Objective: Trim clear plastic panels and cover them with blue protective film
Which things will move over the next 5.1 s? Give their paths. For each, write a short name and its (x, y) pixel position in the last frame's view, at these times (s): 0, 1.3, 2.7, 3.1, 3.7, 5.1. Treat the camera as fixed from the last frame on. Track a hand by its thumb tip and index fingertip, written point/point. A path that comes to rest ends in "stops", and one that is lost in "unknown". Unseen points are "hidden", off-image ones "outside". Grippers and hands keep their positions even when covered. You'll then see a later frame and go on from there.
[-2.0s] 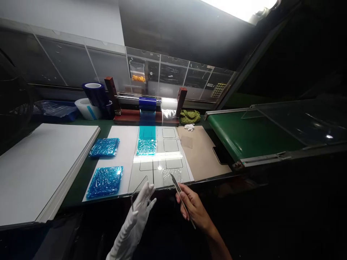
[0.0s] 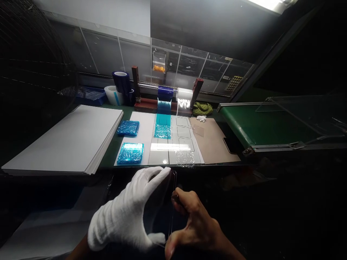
slim metal trimming knife: (175, 196) (189, 191) (213, 149) stops
clear plastic panel: (164, 208) (160, 202) (197, 158) (192, 155) (186, 142) (184, 144)
left hand: (165, 236)/(169, 169) (156, 218)/(158, 165) (174, 144)/(193, 152) (182, 141)/(200, 146) (161, 150)/(170, 153) (196, 150)/(185, 132)
right hand: outside/(169, 210) (174, 193)/(176, 199) (195, 163)/(202, 139) (190, 164)/(194, 137) (188, 147)/(187, 130) (203, 130)/(200, 134)

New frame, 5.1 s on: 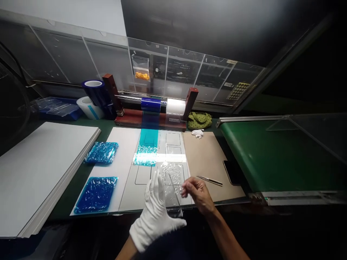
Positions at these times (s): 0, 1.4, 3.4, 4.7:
slim metal trimming knife: (210, 181) (210, 181) (208, 179) outside
clear plastic panel: (169, 194) outside hidden outside
left hand: (175, 221)/(163, 180) outside/(128, 240) unknown
right hand: (187, 184)/(184, 188) (141, 241)/(136, 257) (206, 180)/(206, 178) unknown

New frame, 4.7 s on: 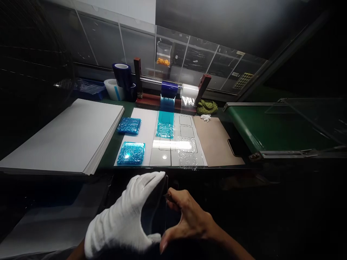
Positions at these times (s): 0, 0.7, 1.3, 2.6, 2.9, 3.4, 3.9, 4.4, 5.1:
slim metal trimming knife: (169, 196) (171, 192) (208, 159) (219, 145) stops
clear plastic panel: (157, 208) (159, 193) (150, 185) (192, 137) (188, 130) stops
blue protective film strip: (166, 117) (166, 117) (166, 117) (166, 117) (166, 117) (166, 117) (165, 118) (164, 120) (166, 127)
left hand: (158, 233)/(163, 173) (159, 213)/(162, 163) (161, 180)/(159, 162) (183, 149)/(169, 136) (180, 154)/(167, 145) (180, 152)/(167, 144) (161, 122)/(157, 122) (162, 121)/(159, 122) (162, 136)/(154, 139)
right hand: outside/(165, 208) (158, 226)/(177, 204) (211, 158)/(206, 157) (194, 142)/(196, 127) (193, 134)/(194, 120) (192, 133)/(192, 119) (196, 134)/(200, 124) (200, 142)/(202, 133) (175, 144)/(176, 150)

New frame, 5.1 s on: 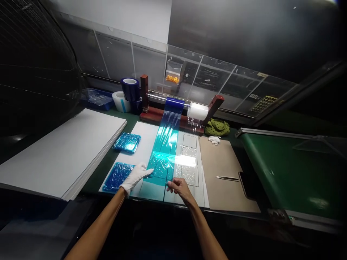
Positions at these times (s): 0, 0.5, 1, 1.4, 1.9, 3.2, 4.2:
slim metal trimming knife: (227, 178) (227, 178) (227, 178) (227, 178) (209, 181) (208, 215) (209, 219)
clear plastic panel with film backing: (188, 194) (188, 194) (188, 194) (188, 194) (188, 194) (188, 194) (161, 157)
panel covered in blue film: (160, 166) (153, 188) stops
blue protective film strip: (164, 152) (160, 161) (162, 158) (161, 152) stops
left hand: (155, 169)/(146, 170) (140, 209)/(128, 212) (139, 209)/(134, 213) (154, 220)/(150, 224) (169, 191)/(175, 183) (178, 206)/(177, 195) (166, 161)/(164, 161)
right hand: (169, 181)/(170, 188) (157, 221)/(161, 231) (161, 218)/(161, 224) (223, 185)/(220, 180) (210, 178)/(206, 178) (205, 210)/(204, 211) (207, 215)/(206, 219)

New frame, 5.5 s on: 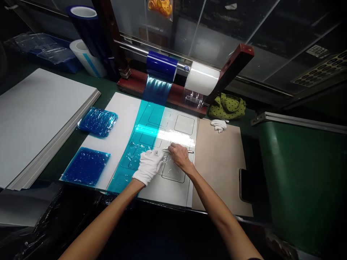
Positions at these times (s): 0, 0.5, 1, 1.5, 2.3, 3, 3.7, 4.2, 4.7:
slim metal trimming knife: (176, 150) (200, 179) (192, 185) (198, 181) (169, 185) (128, 172) (131, 174) (162, 182) (148, 185)
clear plastic panel: (175, 168) (175, 168) (175, 167) (148, 129) (146, 136) stops
panel covered in blue film: (123, 182) (123, 182) (123, 182) (123, 182) (123, 182) (123, 182) (123, 182) (119, 190) (86, 166)
left hand: (162, 161)/(164, 155) (164, 172)/(161, 163) (167, 170)/(166, 165) (147, 129)/(143, 126) (123, 128)/(121, 132) (105, 200)/(112, 204) (105, 203)/(113, 205) (95, 211)/(102, 214) (55, 176)/(66, 173)
right hand: (174, 149)/(172, 153) (198, 177)/(196, 176) (189, 184)/(187, 185) (198, 183)/(195, 183) (169, 188)/(165, 179) (128, 173)/(121, 167) (131, 174)/(123, 171) (167, 187)/(158, 180) (151, 190)/(146, 179)

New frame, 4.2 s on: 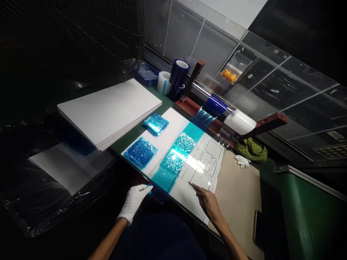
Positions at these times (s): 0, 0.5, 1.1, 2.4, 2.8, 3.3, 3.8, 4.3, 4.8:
slim metal trimming knife: (195, 188) (188, 184) (190, 154) (205, 184) (195, 165) (183, 154) (198, 179) (195, 181) (196, 190)
clear plastic panel with film backing: (173, 162) (173, 162) (173, 162) (173, 162) (173, 162) (173, 162) (173, 162) (162, 157) (147, 151)
panel covered in blue film: (162, 180) (143, 151) (141, 152) (141, 152) (141, 152) (141, 152) (141, 152) (141, 152) hidden
left hand: (153, 186)/(151, 192) (135, 150)/(133, 151) (173, 160)/(169, 150) (171, 179)/(182, 173) (171, 167)/(175, 157) (171, 162)/(174, 158) (168, 170)/(167, 170) unknown
right hand: (200, 193)/(192, 184) (191, 189)/(186, 179) (191, 159)/(186, 153) (207, 187)/(202, 179) (198, 167)/(190, 162) (184, 154)/(178, 153) (200, 181)/(193, 175) (196, 185)/(191, 177) (197, 194)/(195, 191)

